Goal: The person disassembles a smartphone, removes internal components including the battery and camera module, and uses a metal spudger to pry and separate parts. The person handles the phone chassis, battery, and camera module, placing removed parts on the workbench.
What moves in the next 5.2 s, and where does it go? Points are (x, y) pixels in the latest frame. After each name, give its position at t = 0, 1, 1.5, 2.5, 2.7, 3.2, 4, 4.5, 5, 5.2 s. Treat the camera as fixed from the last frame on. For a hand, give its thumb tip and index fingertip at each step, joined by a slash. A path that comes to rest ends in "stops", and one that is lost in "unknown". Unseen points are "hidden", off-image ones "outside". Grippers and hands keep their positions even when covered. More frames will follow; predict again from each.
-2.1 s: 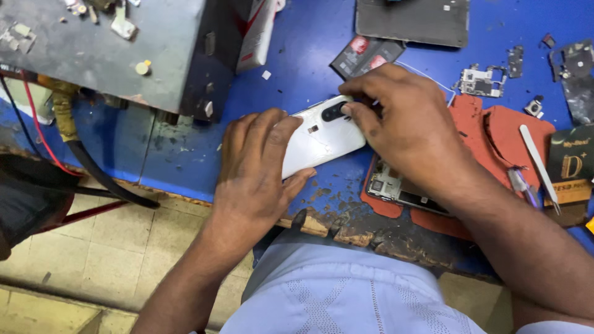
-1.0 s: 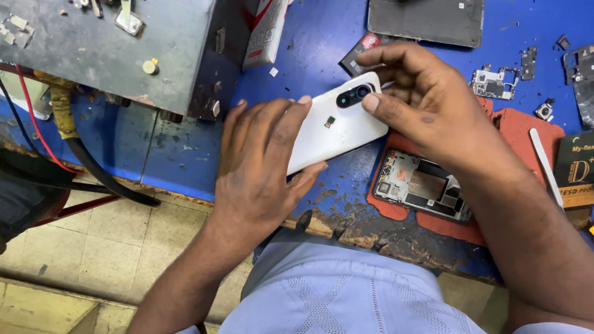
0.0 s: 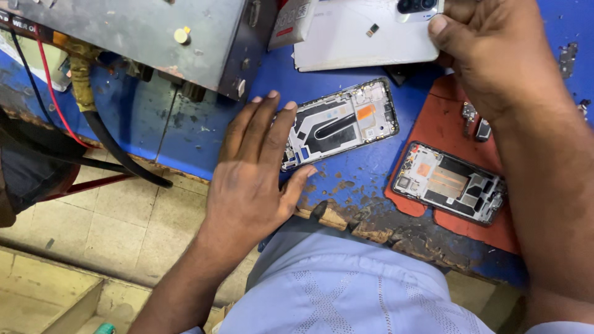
white phone back cover: (367, 32) (366, 54) stops
phone midframe with black center: (332, 125) (356, 149) (336, 167) (405, 194) (403, 194) (401, 193) (395, 194) stops
phone chassis with copper plate: (448, 183) (451, 182) (460, 146) (440, 150) stops
metal tweezers: outside outside outside (569, 169) outside (586, 234) (579, 240) (521, 264) (501, 258) (483, 259)
left hand: (310, 172)/(286, 106) (327, 191)/(397, 128) (328, 217)/(356, 141) (418, 237)/(424, 186) (416, 238)/(422, 189) (412, 235)/(423, 191) (404, 235)/(420, 193) (406, 232)/(421, 186) (414, 232)/(419, 181) (417, 230)/(420, 179)
right hand: (428, 23)/(417, 15) (468, 223)/(481, 184) (459, 184)/(490, 137) (575, 209)/(587, 192) outside (534, 249)/(548, 243) (522, 245)/(534, 240) (453, 245)/(472, 240) (442, 234)/(466, 233) (435, 239)/(454, 235)

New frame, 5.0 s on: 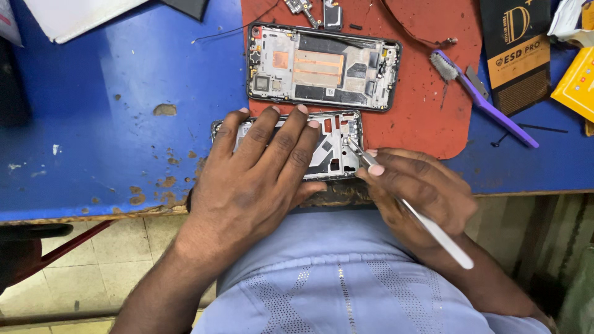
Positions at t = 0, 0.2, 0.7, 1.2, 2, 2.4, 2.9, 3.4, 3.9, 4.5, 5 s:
metal tweezers: (410, 206) (389, 214) (374, 207) (416, 199) (376, 201) (373, 200) (389, 208) (457, 155) (457, 120) (450, 128) (452, 129)
left hand: (324, 186)/(310, 122) (325, 185)/(309, 121) (326, 184)/(309, 120) (326, 184)/(307, 118) (325, 178)/(310, 116) (326, 179)/(309, 117) (325, 180)/(306, 121) (321, 186)/(316, 123) (318, 187)/(316, 126) (300, 172)/(310, 149) (305, 174)/(308, 154)
right hand: (362, 171)/(382, 167) (357, 178)/(367, 176) (355, 185)/(354, 180) (365, 173)/(383, 166) (352, 182)/(358, 175) (353, 177)/(358, 176) (365, 179)/(380, 156) (400, 155)/(418, 140) (410, 138)/(429, 124) (419, 141)/(421, 132) (399, 145)/(420, 127)

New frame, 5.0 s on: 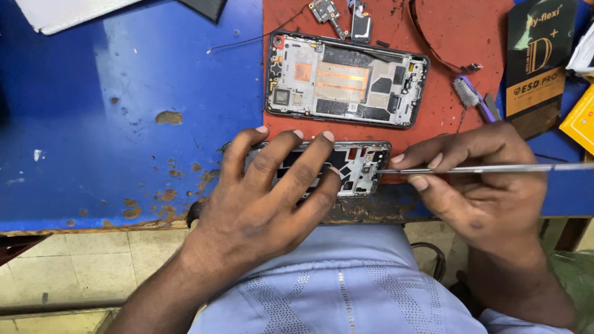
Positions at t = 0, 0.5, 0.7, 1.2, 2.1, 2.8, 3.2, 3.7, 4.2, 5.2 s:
phone midframe with black center: (308, 170) (307, 172) (306, 171) (305, 171) (301, 170) (305, 170) (305, 172) (172, 138) (131, 138) (131, 138)
metal tweezers: (487, 169) (451, 215) (440, 198) (467, 204) (434, 106) (491, 206) (405, 222) (555, 140) (482, 162) (536, 128)
left hand: (320, 196)/(325, 176) (321, 193)/(323, 180) (318, 197)/(326, 180) (317, 197)/(331, 175) (324, 202)/(355, 178) (316, 202)/(347, 177) (318, 199)/(340, 176) (218, 184)/(201, 137) (255, 154)/(230, 97) (424, 92)/(452, 72)
right hand: (421, 174)/(446, 158) (390, 205)/(397, 179) (389, 197)/(393, 171) (397, 196)/(404, 181) (386, 161)/(386, 145) (438, 168)/(418, 160) (374, 184)/(381, 171) (478, 108)/(487, 89) (463, 143)/(453, 129) (495, 112)/(501, 102)

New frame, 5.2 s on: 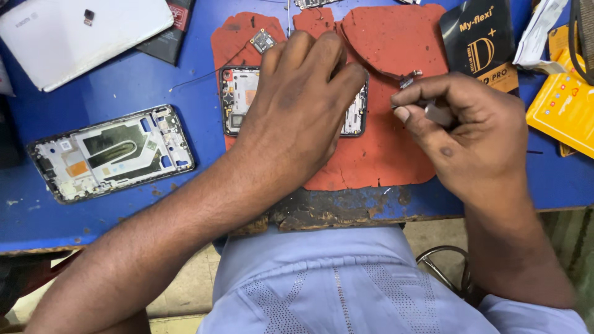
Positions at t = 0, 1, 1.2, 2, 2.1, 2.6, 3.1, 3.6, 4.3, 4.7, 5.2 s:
phone chassis with copper plate: (293, 102) (296, 111) (294, 113) (296, 113) (294, 115) (294, 116) (289, 119) (294, 117) (290, 109) (290, 109) (293, 105)
metal tweezers: (436, 113) (376, 109) (415, 87) (439, 94) (481, 89) (452, 104) (441, 110) (461, 104) (414, 162) (390, 161) (440, 174)
left hand: (338, 99)/(351, 81) (347, 130)/(342, 123) (342, 136)/(342, 125) (341, 131)/(349, 115) (338, 128)/(346, 112) (331, 134)/(351, 109) (330, 148)/(347, 109) (330, 140)/(353, 109) (247, 71)/(264, 56) outside (121, 155)/(121, 155)
right hand: (402, 106)/(403, 97) (381, 116)/(357, 92) (399, 101)/(381, 85) (401, 90)/(395, 76) (420, 81)/(419, 69) (430, 88)/(420, 81) (428, 89)/(419, 77) (424, 92)/(425, 82) (439, 161)/(430, 148) (401, 155)/(404, 141) (332, 141)/(318, 128)

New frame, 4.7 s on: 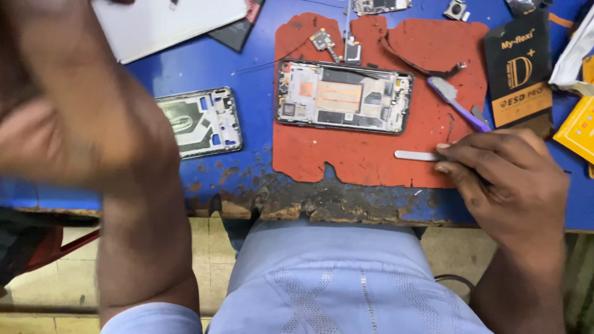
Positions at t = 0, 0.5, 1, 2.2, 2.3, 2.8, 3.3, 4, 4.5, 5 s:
phone chassis with copper plate: (343, 96) (349, 98) (340, 148) (359, 169) (359, 169) stops
metal tweezers: (441, 158) (500, 170) stops
small circuit board with antenna wire: (323, 42) (323, 42) (323, 42) (403, 133) (404, 133) (401, 127) (397, 131) (398, 129) (402, 131) (399, 138)
left hand: (88, 37)/(87, 70) (209, 113)/(214, 111) (305, 46)/(315, 35) (397, 133)/(412, 103) (399, 130)/(414, 102) (379, 126)/(391, 106) (376, 142)/(388, 113) (379, 138)/(390, 116) (380, 132)/(396, 113) (379, 132)/(388, 123)
right hand: (443, 160)/(450, 144) (378, 138)/(368, 123) (375, 180)/(371, 165) (410, 152)/(422, 146) (409, 158)/(424, 151) (407, 151)/(414, 139) (404, 159)/(409, 147) (411, 152)/(420, 140) (420, 151)/(424, 140) (411, 153)/(415, 143)

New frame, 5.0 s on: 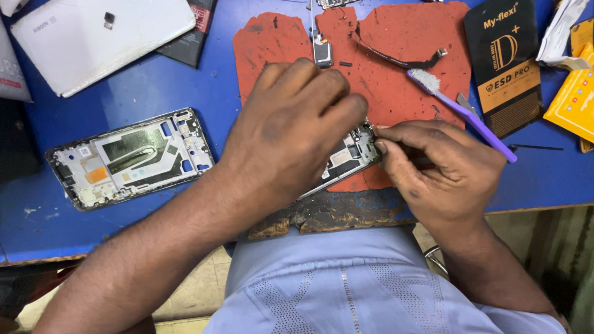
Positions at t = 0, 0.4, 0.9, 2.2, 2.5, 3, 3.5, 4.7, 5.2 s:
left hand: (343, 123)/(351, 111) (350, 143)/(352, 129) (334, 158)/(356, 143) (345, 138)/(355, 126) (344, 136)/(353, 124) (346, 143)/(351, 131) (343, 143)/(352, 127) (342, 140)/(351, 123) (340, 141)/(347, 119)
right hand: (385, 138)/(388, 128) (383, 141)/(386, 129) (375, 152)/(380, 140) (368, 155)/(377, 147) (369, 154)/(377, 144) (367, 156)/(377, 148) (369, 155)/(381, 149) (370, 154)/(373, 140) (385, 175)/(374, 141)

